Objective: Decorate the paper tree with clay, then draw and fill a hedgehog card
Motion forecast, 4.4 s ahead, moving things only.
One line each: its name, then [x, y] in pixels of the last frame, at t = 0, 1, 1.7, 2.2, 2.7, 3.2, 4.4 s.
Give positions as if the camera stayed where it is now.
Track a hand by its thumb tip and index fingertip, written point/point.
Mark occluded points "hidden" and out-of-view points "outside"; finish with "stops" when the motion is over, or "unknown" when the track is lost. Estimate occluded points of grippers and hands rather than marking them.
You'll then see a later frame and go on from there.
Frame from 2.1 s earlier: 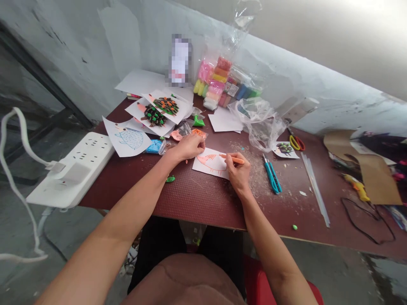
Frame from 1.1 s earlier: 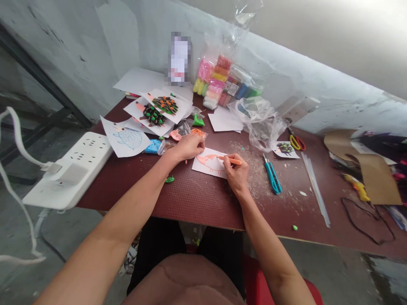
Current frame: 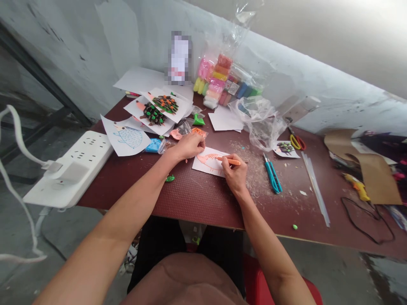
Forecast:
right hand: [223, 157]/[220, 162] [222, 159]/[221, 165] [227, 155]/[224, 161] [227, 156]/[224, 162] [226, 157]/[223, 163] [225, 157]/[222, 163] [232, 157]/[229, 164]

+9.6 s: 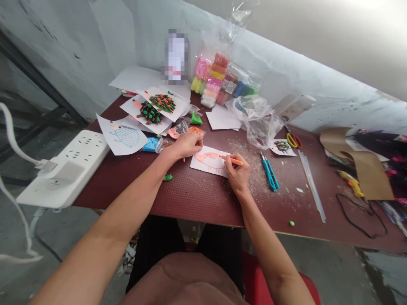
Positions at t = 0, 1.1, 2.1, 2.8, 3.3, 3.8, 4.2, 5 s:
right hand: [227, 156]/[224, 162] [225, 157]/[223, 163] [226, 159]/[222, 165] [231, 157]/[229, 163] [229, 156]/[226, 162] [229, 157]/[226, 163] [228, 157]/[226, 163] [235, 153]/[231, 157]

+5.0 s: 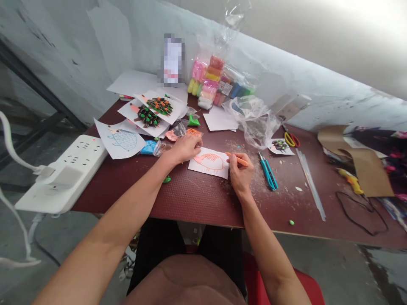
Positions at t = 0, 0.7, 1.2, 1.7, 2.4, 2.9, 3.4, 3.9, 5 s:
orange marker pen: [237, 158] [243, 152] [235, 153] [231, 159] stops
right hand: [233, 154]/[230, 158] [237, 147]/[233, 153] [230, 150]/[228, 153] [226, 156]/[223, 158] stops

